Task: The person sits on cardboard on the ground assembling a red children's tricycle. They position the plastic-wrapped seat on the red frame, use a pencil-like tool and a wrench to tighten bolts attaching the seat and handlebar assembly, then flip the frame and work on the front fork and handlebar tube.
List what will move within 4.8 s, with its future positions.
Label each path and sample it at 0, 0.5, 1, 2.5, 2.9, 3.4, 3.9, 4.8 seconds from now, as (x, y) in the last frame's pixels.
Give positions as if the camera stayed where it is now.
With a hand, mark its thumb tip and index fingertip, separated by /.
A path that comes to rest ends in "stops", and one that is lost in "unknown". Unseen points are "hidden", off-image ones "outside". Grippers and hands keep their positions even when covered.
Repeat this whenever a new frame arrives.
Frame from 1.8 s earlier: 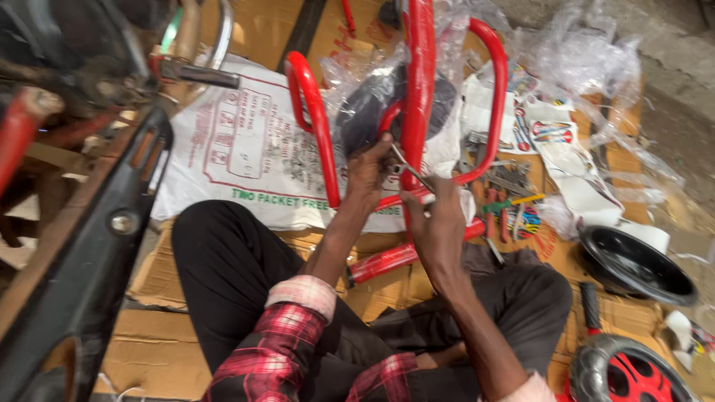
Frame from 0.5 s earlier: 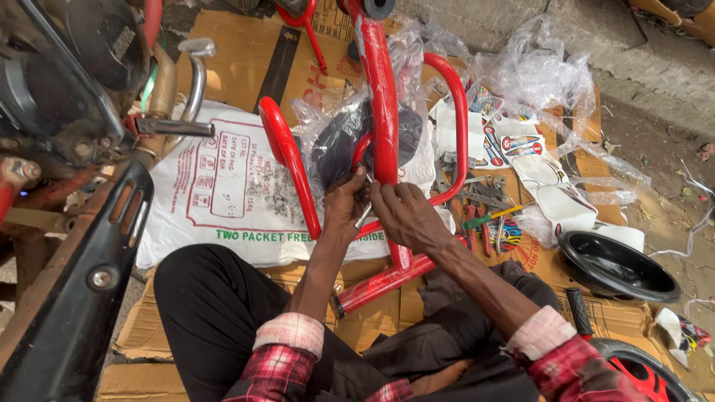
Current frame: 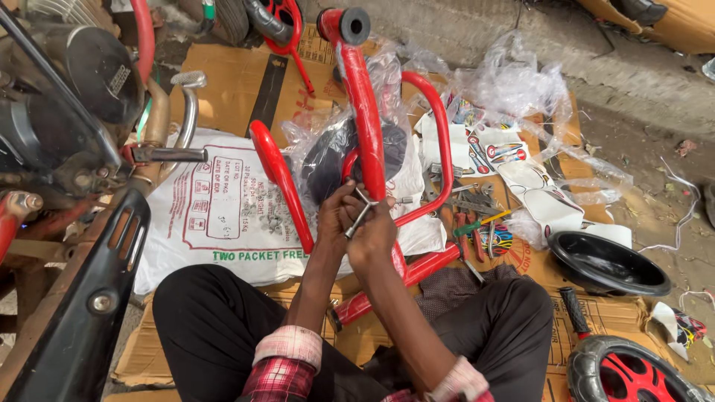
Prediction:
red tricycle frame with plastic-wrapped seat: (371, 156) (377, 155) (375, 161) (377, 159) (376, 160) (376, 159) (375, 161) (356, 170)
Y-shaped metal socket wrench: (366, 205) (362, 213) (374, 205) (372, 201) (372, 208) (373, 204) (373, 213) (394, 190)
left hand: (350, 181)/(360, 186) (355, 184)/(360, 187) (352, 179)/(359, 190) (356, 181)/(359, 189) (356, 179)/(360, 193) (356, 183)/(357, 185) (355, 182)/(359, 194) (333, 182)/(335, 184)
right hand: (371, 196)/(363, 193) (374, 219)/(367, 191) (384, 191)/(364, 192) (371, 216)/(380, 200) (383, 190)/(361, 188) (367, 227)/(380, 206) (395, 202)/(372, 194) (399, 197)/(395, 183)

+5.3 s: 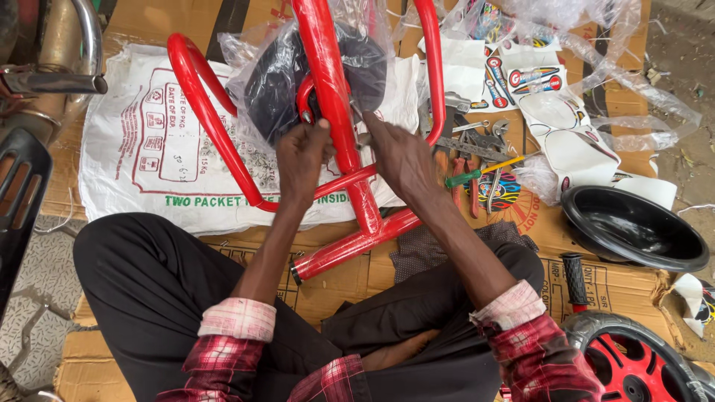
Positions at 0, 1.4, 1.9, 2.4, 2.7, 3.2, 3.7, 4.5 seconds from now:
red tricycle frame with plastic-wrapped seat: (334, 103) (345, 85) (341, 93) (342, 86) (339, 95) stops
Y-shaped metal socket wrench: (364, 132) (389, 120) (383, 122) (387, 131) (393, 137) (378, 115) (384, 125) (384, 118)
left hand: (323, 122)/(329, 142) (377, 107)/(366, 112) (369, 114)/(366, 106) (368, 114)/(364, 115) (366, 120)/(364, 111) (335, 61)/(301, 16) (373, 118)/(337, 32) (362, 105)/(328, 31)
right hand: (374, 144)/(365, 112) (417, 116)/(432, 116) (374, 132)/(388, 127) (405, 123)/(384, 137) (383, 154)/(406, 129) (376, 119)/(383, 124) (402, 116)/(385, 118) (391, 126)/(384, 108)

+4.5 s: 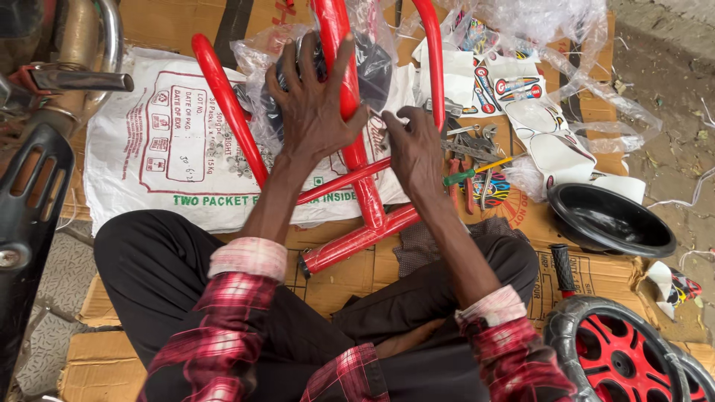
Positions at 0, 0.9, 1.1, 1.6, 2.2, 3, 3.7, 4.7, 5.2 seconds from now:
Y-shaped metal socket wrench: (385, 121) (376, 129) (374, 142) (369, 135) (361, 113) (368, 153) (384, 123) (374, 147) (369, 137)
left hand: (364, 109)/(335, 38) (346, 39)/(311, 33) (344, 42)/(310, 40) (337, 43)/(306, 41) (341, 46)/(303, 39) (337, 46)/(304, 42) (341, 41)/(305, 34) (343, 45)/(307, 39) (343, 45)/(309, 40)
right hand: (391, 128)/(386, 111) (394, 124)/(378, 131) (376, 132)/(387, 147) (378, 135)/(373, 124) (366, 110)/(366, 130) (371, 131)/(369, 116) (369, 111)/(366, 121) (368, 123)/(378, 123) (367, 104)/(365, 116)

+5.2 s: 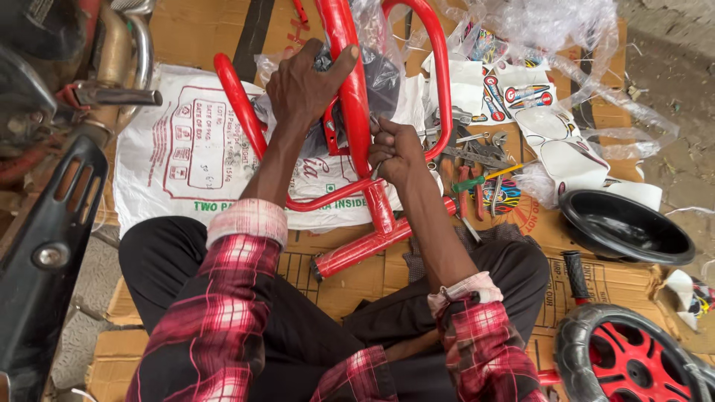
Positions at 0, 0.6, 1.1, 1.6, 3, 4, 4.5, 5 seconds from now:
Y-shaped metal socket wrench: (380, 145) (349, 160) (344, 150) (349, 151) (375, 153) (383, 149) (383, 155) (380, 145)
left hand: (354, 58)/(323, 54) (361, 55)/(323, 70) (358, 55)/(330, 77) (360, 55)/(325, 73) (361, 54)/(325, 71) (351, 54)/(311, 62) (353, 59)/(320, 74) (354, 54)/(313, 59)
right hand: (378, 113)/(376, 125) (355, 153)/(362, 155) (344, 143)/(351, 146) (353, 137)/(344, 149) (368, 140)/(361, 155) (388, 136)/(388, 127) (383, 134)/(387, 131) (383, 114)/(380, 124)

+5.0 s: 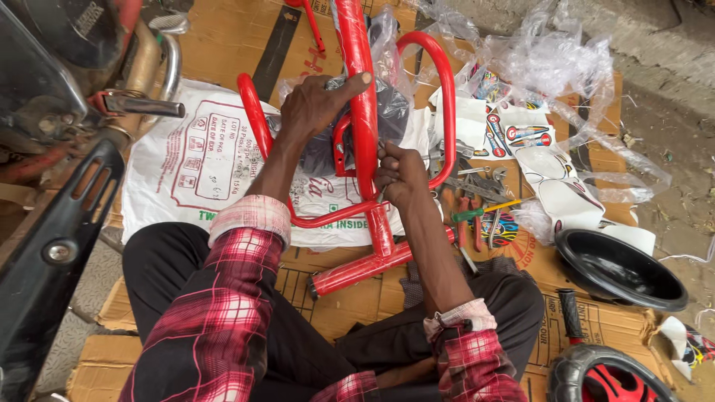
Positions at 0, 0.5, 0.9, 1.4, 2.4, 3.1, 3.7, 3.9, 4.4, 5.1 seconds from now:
red tricycle frame with plastic-wrapped seat: (364, 128) (366, 128) (364, 130) (365, 127) (372, 125) (367, 119) (364, 128) (359, 126) (370, 137) (412, 164)
Y-shaped metal socket wrench: (384, 170) (388, 177) (390, 180) (387, 162) (346, 181) (350, 170) (504, 217) (495, 217) hidden hidden
left hand: (367, 83)/(327, 84) (367, 86)/(326, 85) (368, 86)/(330, 90) (366, 84)/(328, 82) (372, 85)/(333, 83) (370, 83)/(336, 96) (377, 42)/(330, 16) (370, 20)/(319, 15) (380, 28)/(349, 19) (385, 49)/(395, 49)
right hand: (389, 140)/(385, 149) (392, 155)/(394, 153) (391, 156)/(393, 152) (384, 149)/(385, 158) (357, 167)/(357, 158) (358, 151)/(353, 154) (493, 213)/(525, 203) (479, 207)/(498, 201) (499, 197)/(486, 197) (487, 198)/(468, 197)

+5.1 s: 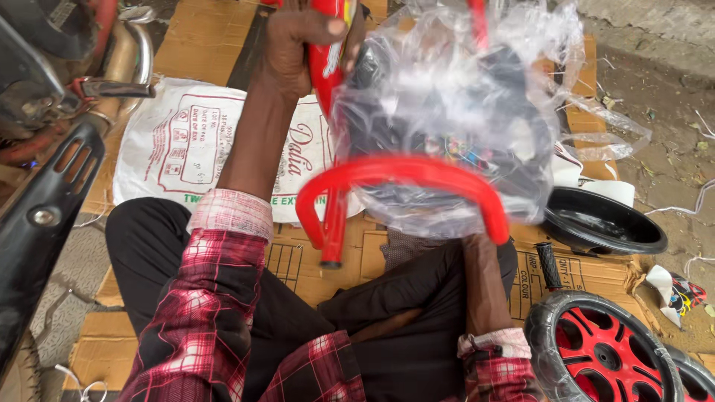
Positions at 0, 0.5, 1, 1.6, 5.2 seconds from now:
red tricycle frame with plastic-wrapped seat: (374, 128) (376, 127) (357, 119) (336, 109) (302, 143)
left hand: (333, 18)/(343, 18) (339, 31)/(347, 49) unknown
right hand: (467, 169)/(452, 172) (488, 175)/(460, 168) (528, 169)/(495, 156) (435, 198)/(444, 180) (509, 291)/(513, 296)

